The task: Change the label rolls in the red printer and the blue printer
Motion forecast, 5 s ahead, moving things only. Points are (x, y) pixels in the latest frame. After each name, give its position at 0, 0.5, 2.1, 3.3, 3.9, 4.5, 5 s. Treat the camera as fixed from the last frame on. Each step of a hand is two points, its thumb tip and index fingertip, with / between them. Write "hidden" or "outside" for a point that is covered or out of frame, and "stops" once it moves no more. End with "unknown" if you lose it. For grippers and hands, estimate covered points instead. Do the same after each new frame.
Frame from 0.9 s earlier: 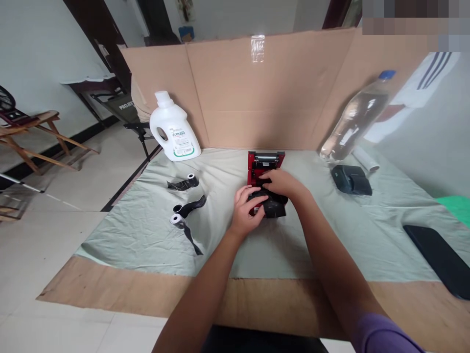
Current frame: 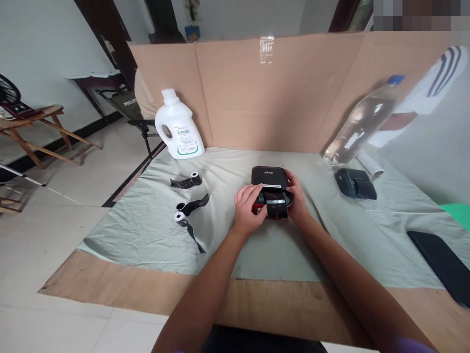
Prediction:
red and black label printer: (269, 190) (269, 191) (190, 161) stops
small dark blue label printer: (355, 183) (355, 183) (355, 183) (341, 195) (277, 201) stops
narrow black label roll with long tail: (190, 180) (190, 180) (190, 180) (172, 193) (172, 201) (166, 205) (166, 205)
left hand: (266, 204)/(265, 187) (263, 200)/(263, 187) (178, 158)/(182, 159) (179, 194)/(175, 191) (166, 187)/(162, 177) (261, 204)/(267, 193) (260, 205)/(267, 195)
right hand: (286, 188)/(284, 171) (285, 189)/(284, 172) (192, 171)/(197, 154) (325, 184)/(338, 180) (266, 193)/(276, 187) (296, 184)/(285, 185) (297, 184)/(285, 184)

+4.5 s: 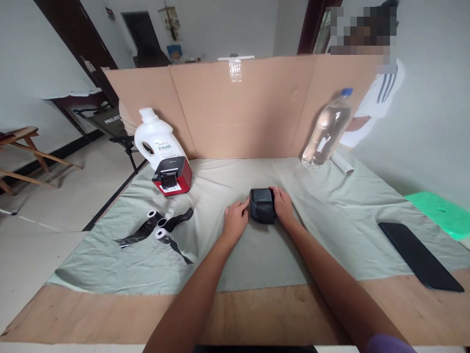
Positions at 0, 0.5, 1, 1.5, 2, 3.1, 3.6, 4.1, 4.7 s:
small dark blue label printer: (262, 206) (262, 207) (262, 206) (262, 208) (261, 203) (258, 194) (259, 201) (260, 199) (261, 204)
narrow black label roll with long tail: (148, 224) (148, 224) (148, 224) (148, 224) (148, 224) (148, 224) (149, 223) (180, 207) (262, 200)
left hand: (244, 212)/(250, 200) (244, 213)/(250, 202) (255, 210)/(250, 200) stops
right hand: (274, 189)/(266, 191) (275, 189)/(266, 190) (281, 190)/(274, 189) (282, 192)/(274, 192) (267, 196)/(263, 194) (201, 196)/(203, 193) (154, 219)/(161, 210) (182, 197)/(185, 204) (260, 191)/(253, 189)

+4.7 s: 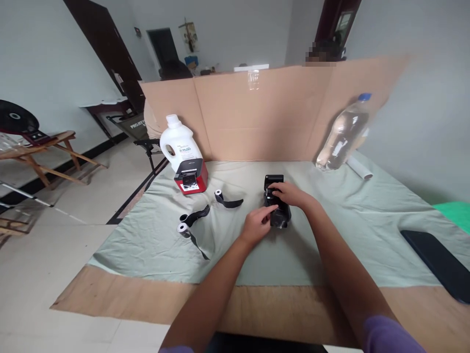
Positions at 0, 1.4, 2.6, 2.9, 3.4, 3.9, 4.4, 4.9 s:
small dark blue label printer: (276, 204) (275, 199) (275, 208) (285, 208) (346, 190) stops
left hand: (271, 218)/(278, 206) (271, 213)/(277, 208) (262, 202)/(262, 198) (280, 192)/(279, 201) (336, 178)/(336, 191) (315, 177)/(308, 178) (162, 176)/(159, 173) (174, 181)/(173, 176)

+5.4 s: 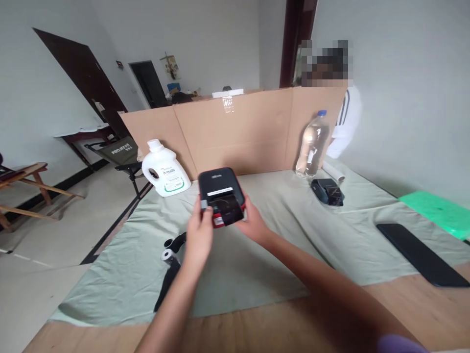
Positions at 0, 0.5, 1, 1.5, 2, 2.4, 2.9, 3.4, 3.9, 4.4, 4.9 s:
red and black label printer: (221, 197) (254, 208) stops
left hand: (207, 206)/(201, 192) (243, 218)/(236, 204) (243, 220)/(235, 205) (242, 219)/(238, 210) (241, 220)/(243, 215) (241, 219)/(242, 214) (240, 219)/(241, 214) (240, 219)/(242, 213) (232, 214)/(240, 213) (235, 212)/(238, 212) (240, 211)/(236, 213)
right hand: (227, 218)/(232, 190) (264, 225)/(268, 201) (261, 228)/(269, 204) (257, 228)/(271, 202) (260, 229)/(269, 204) (262, 229)/(266, 205) (263, 228)/(265, 205) (266, 228)/(266, 205) (262, 228)/(266, 206) stops

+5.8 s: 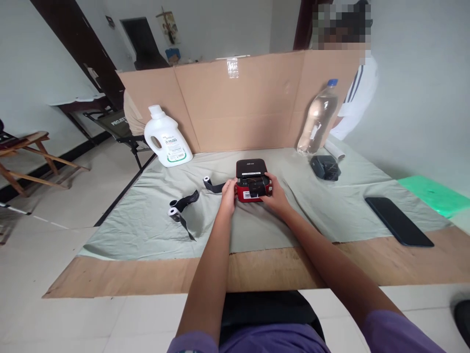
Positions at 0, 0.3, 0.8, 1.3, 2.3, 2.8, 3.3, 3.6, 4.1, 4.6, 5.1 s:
wide black label roll with white end: hidden hidden (254, 183) (254, 183) (187, 160) (183, 182) stops
thin black label roll with dark core: (181, 203) (181, 203) (181, 203) (181, 203) (181, 203) (181, 203) (204, 179) (258, 168) (253, 176) (256, 178) hidden
left hand: (239, 178)/(234, 186) (237, 180)/(233, 190) (235, 183)/(235, 192) (236, 183)/(235, 190) (236, 183)/(236, 188) (235, 179)/(238, 178) (237, 182)/(236, 186) (237, 181)/(235, 189) (246, 186)/(247, 175) (251, 188)/(255, 177) (249, 182)/(252, 176)
right hand: (261, 194)/(265, 173) (260, 194)/(265, 172) (259, 194)/(268, 168) (265, 167)/(256, 167) (191, 162)/(192, 157) (180, 181)/(176, 173) (202, 175)/(200, 169) (256, 166)/(257, 160) (252, 173)/(252, 173) (262, 150)/(261, 146) unknown

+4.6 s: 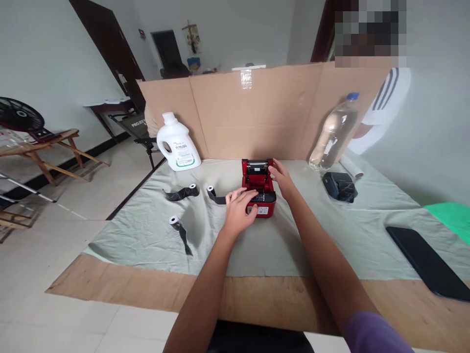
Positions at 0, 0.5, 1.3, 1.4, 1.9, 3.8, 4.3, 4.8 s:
red and black label printer: (258, 189) (259, 194) (258, 192) (258, 193) (258, 194) (186, 171) stops
left hand: (254, 204)/(259, 193) (252, 199)/(256, 191) (244, 189)/(245, 183) stops

